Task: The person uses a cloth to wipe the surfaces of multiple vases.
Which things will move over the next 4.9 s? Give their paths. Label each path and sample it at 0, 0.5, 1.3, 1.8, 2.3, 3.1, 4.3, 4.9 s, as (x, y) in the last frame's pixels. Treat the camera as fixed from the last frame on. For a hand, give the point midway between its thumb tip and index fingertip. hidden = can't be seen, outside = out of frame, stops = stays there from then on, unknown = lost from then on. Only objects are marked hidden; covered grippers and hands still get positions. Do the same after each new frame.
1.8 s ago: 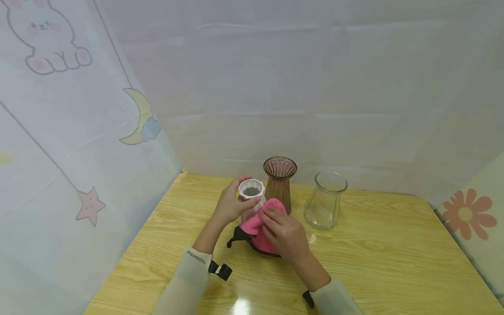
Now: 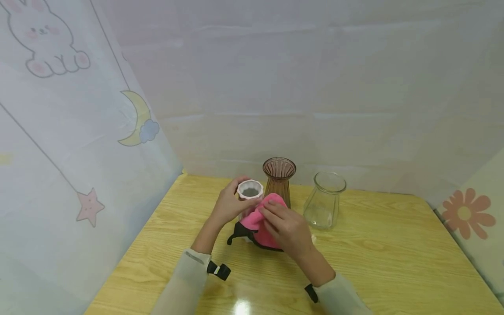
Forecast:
pink cloth with black edge: (262, 223) (262, 230) (260, 243) (261, 228) (260, 222) (260, 235) (260, 220) (259, 224)
right hand: (266, 216) (264, 225) (262, 234) (266, 222) (262, 215) (262, 229) (264, 214) (262, 217)

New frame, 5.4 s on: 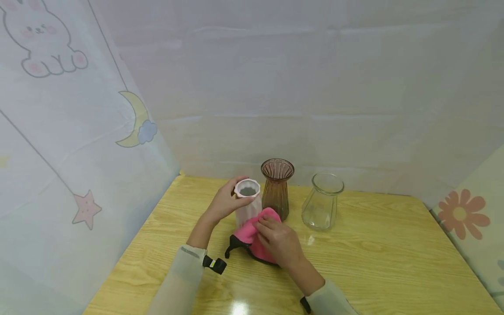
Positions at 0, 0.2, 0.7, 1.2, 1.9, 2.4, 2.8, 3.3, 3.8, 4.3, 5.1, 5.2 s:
pink cloth with black edge: (257, 235) (257, 237) (260, 226) (259, 223) (259, 234) (259, 239) (261, 226) (260, 224) (261, 232) (261, 237) (262, 221) (262, 222)
right hand: (261, 230) (260, 231) (266, 220) (262, 217) (263, 227) (263, 232) (266, 221) (261, 216) (264, 224) (264, 230) (265, 213) (265, 214)

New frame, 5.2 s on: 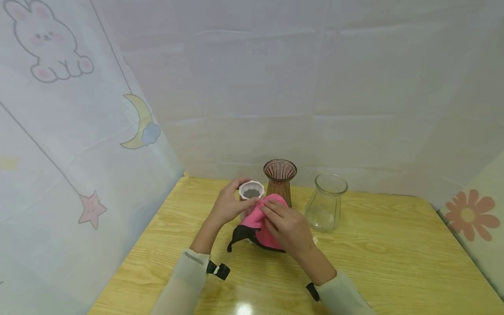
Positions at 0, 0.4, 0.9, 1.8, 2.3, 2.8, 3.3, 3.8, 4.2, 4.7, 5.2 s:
pink cloth with black edge: (264, 223) (263, 228) (263, 236) (264, 222) (262, 222) (262, 228) (262, 234) (261, 235) (265, 235) (270, 233) (277, 234)
left hand: (260, 189) (259, 189) (259, 188) (260, 187) (259, 187) (259, 188) (258, 188) (256, 187) (254, 183) (253, 177) (249, 171)
right hand: (267, 214) (266, 222) (266, 230) (268, 216) (264, 213) (265, 220) (266, 227) (266, 228) (269, 228) (278, 226) (285, 225)

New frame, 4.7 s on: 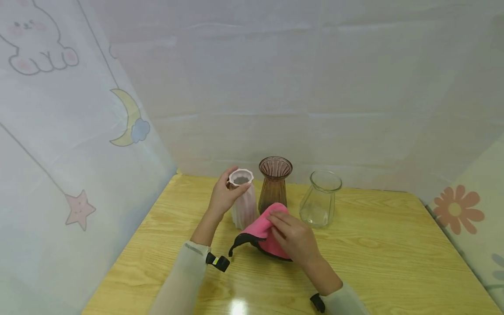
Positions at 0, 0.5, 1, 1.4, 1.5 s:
white ribbed vase: (243, 200) (240, 194) (238, 188) stops
pink cloth with black edge: (267, 231) (274, 232) (283, 232) (292, 232) (293, 232)
left hand: (249, 175) (245, 168) (242, 163) stops
right hand: (274, 224) (282, 223) (291, 221) (302, 221) (304, 221)

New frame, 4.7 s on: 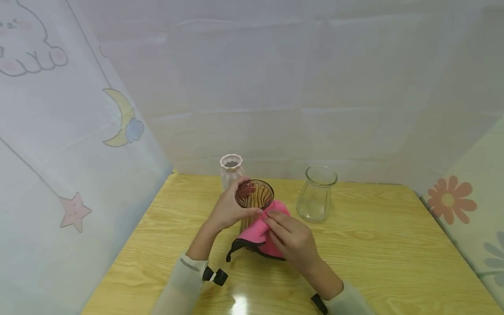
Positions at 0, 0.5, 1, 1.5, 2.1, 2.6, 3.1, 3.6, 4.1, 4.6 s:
pink cloth with black edge: (265, 231) (263, 234) (263, 244) (263, 253) (267, 228) (263, 231) (264, 241) (265, 247) (268, 228) (265, 229)
right hand: (271, 225) (267, 226) (267, 236) (267, 242) (274, 220) (267, 223) (268, 235) (270, 238) (275, 220) (268, 221)

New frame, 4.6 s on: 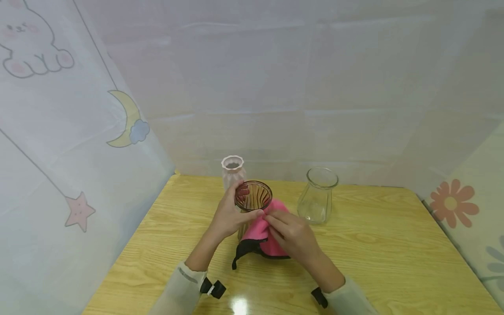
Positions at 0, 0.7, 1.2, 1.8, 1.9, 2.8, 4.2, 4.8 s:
pink cloth with black edge: (266, 230) (265, 243) (266, 249) (266, 227) (266, 227) (265, 243) (265, 229) (265, 240)
right hand: (269, 222) (269, 238) (271, 240) (270, 217) (269, 217) (269, 234) (270, 218) (269, 231)

